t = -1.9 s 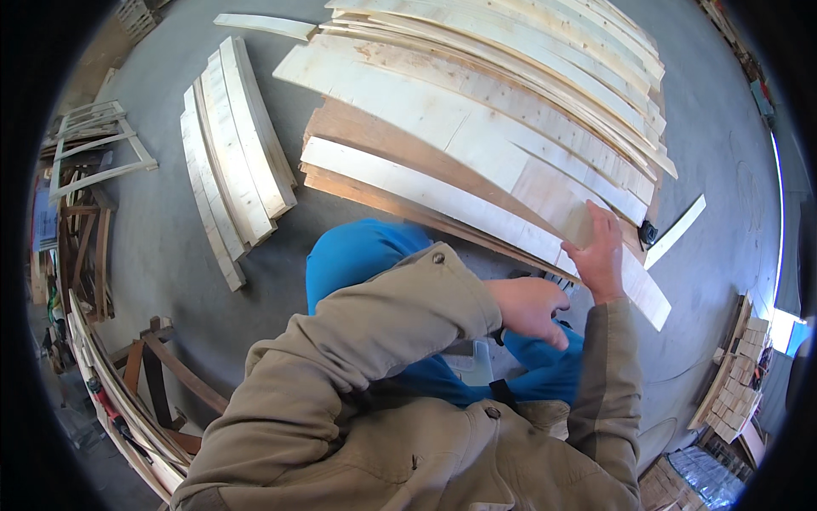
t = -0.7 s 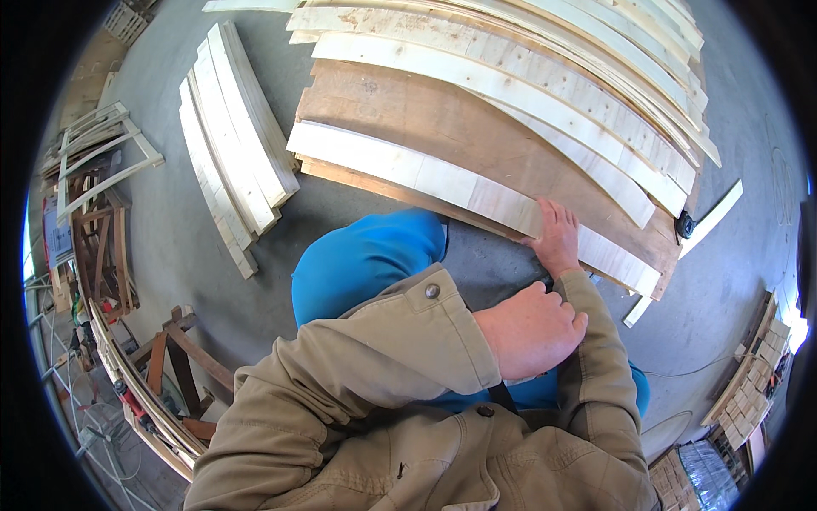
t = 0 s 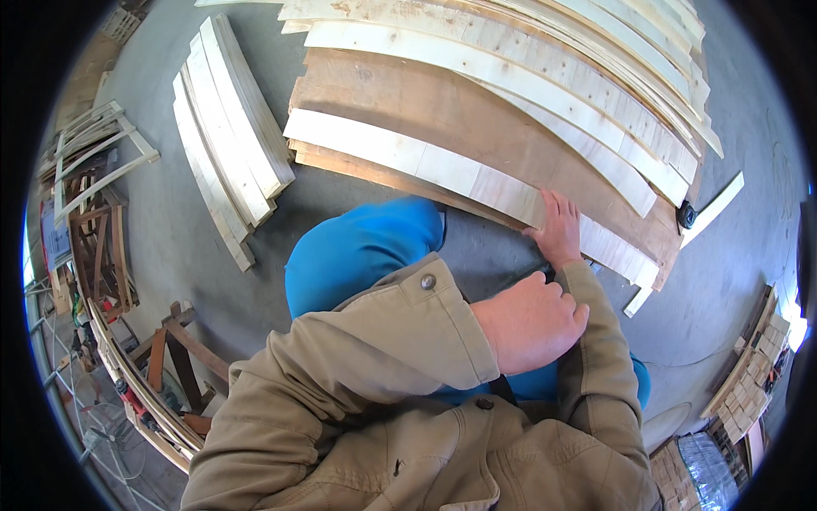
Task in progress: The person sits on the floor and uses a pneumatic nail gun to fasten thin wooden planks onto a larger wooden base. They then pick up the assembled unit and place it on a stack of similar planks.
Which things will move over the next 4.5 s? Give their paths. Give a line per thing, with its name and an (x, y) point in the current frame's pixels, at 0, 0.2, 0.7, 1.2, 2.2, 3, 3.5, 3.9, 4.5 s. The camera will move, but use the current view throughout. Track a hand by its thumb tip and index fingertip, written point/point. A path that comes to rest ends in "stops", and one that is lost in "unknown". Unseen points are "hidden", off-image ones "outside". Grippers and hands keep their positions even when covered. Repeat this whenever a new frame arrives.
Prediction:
pale plank with pinkish patch: (470, 179) (471, 179) (472, 180) (480, 186) (515, 198) (496, 189) (501, 177) (503, 154) hidden
thin stack of pale planks: hidden hidden hidden hidden hidden hidden (531, 194) (532, 165) (520, 166)
left hand: (554, 340)/(575, 306) (554, 342)/(575, 308) (555, 348)/(573, 309) (541, 348)/(576, 311) (529, 357)/(574, 312) (533, 355)/(575, 313) (531, 354)/(574, 314) (533, 356)/(576, 315) (548, 350)/(577, 317)
right hand: (527, 232)/(543, 189) (528, 231)/(542, 187) (534, 227)/(539, 184) (533, 226)/(536, 189) (528, 219)/(523, 184) (537, 221)/(529, 189) (550, 215)/(544, 198) (548, 190)/(555, 183) (547, 186)/(559, 191)

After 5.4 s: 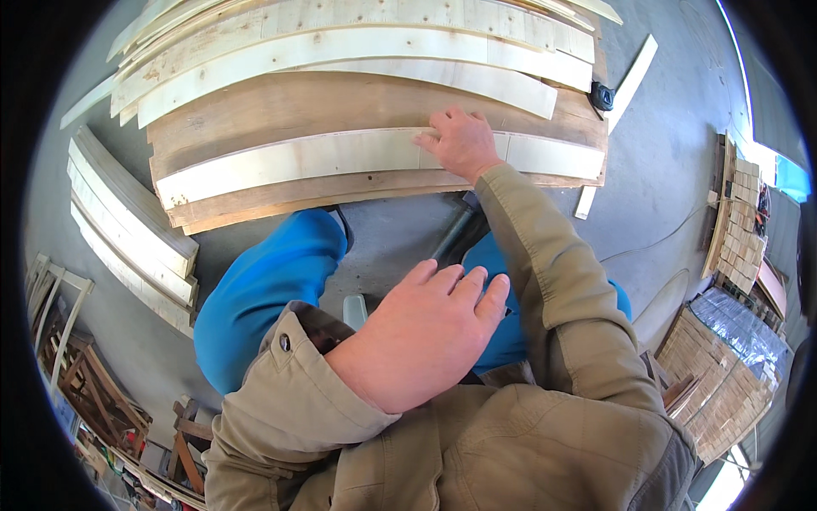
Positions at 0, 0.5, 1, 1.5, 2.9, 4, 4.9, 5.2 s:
thin stack of pale planks: (380, 149) (392, 147) (396, 147) (395, 146) (363, 149) (363, 160) (356, 168) (368, 157)
left hand: (469, 344)/(497, 282) (466, 354)/(499, 286) (460, 351)/(497, 284) (466, 354)/(504, 286) (507, 351)/(532, 304) (512, 370)/(538, 322) stops
right hand: (418, 142)/(435, 130) (418, 168)/(421, 125) (424, 157)/(423, 136) (424, 151)/(421, 136) (425, 164)/(427, 134) (416, 175)/(423, 150) stops

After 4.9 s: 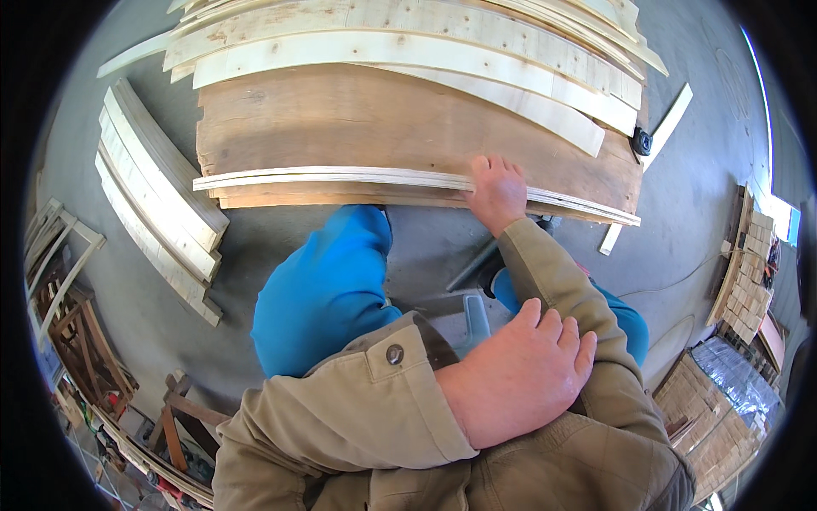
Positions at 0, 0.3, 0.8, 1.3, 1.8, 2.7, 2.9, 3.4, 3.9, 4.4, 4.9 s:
thin stack of pale planks: (411, 174) (424, 165) (435, 160) (378, 152) stops
knotty brown-speckled plank: (408, 17) (408, 17) (408, 17) (408, 17) (396, 28) (378, 68) (389, 71) (389, 105) (389, 111) outside (427, 9)
left hand: (558, 377)/(581, 337) (556, 375)/(583, 336) (552, 370)/(583, 333) (546, 378)/(574, 336) (553, 378)/(579, 333) (564, 316)/(563, 299) (566, 318)/(568, 299) (574, 321)/(580, 294) (575, 310)/(577, 286) (504, 82)/(411, 22) (384, 24)/(425, 8)
right hand: (467, 187)/(476, 170) (463, 186)/(476, 164) (465, 181)/(474, 149) (502, 89)/(514, 43) (527, 71)/(516, 36) (510, 163)/(503, 118) (511, 148)/(510, 105) (542, 160)/(534, 123) (553, 179)/(548, 139) (563, 204)/(594, 155) (521, 229)/(573, 182)

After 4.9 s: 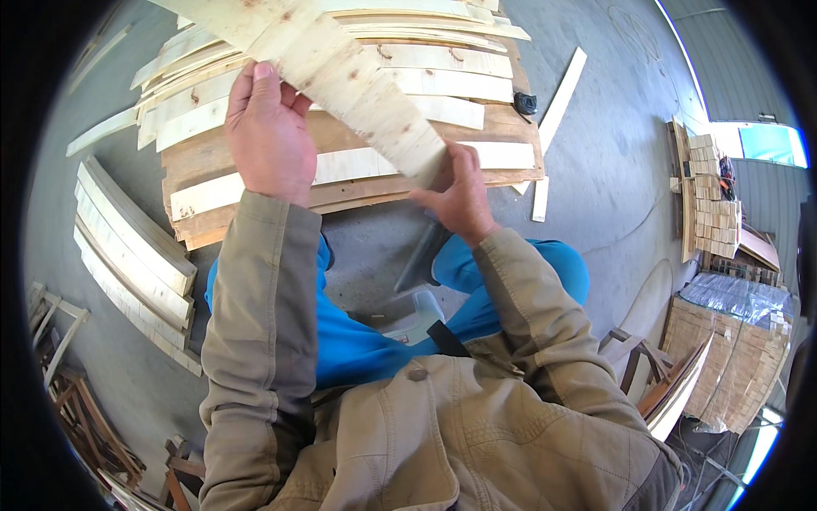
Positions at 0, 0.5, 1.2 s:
knotty brown-speckled plank: (313, 57) (252, 50) (406, 104)
left hand: (257, 69)/(276, 56) (208, 58)/(217, 43) (390, 87)/(391, 79)
right hand: (414, 194)/(441, 141) (427, 155)/(445, 127) (494, 147)/(482, 120)

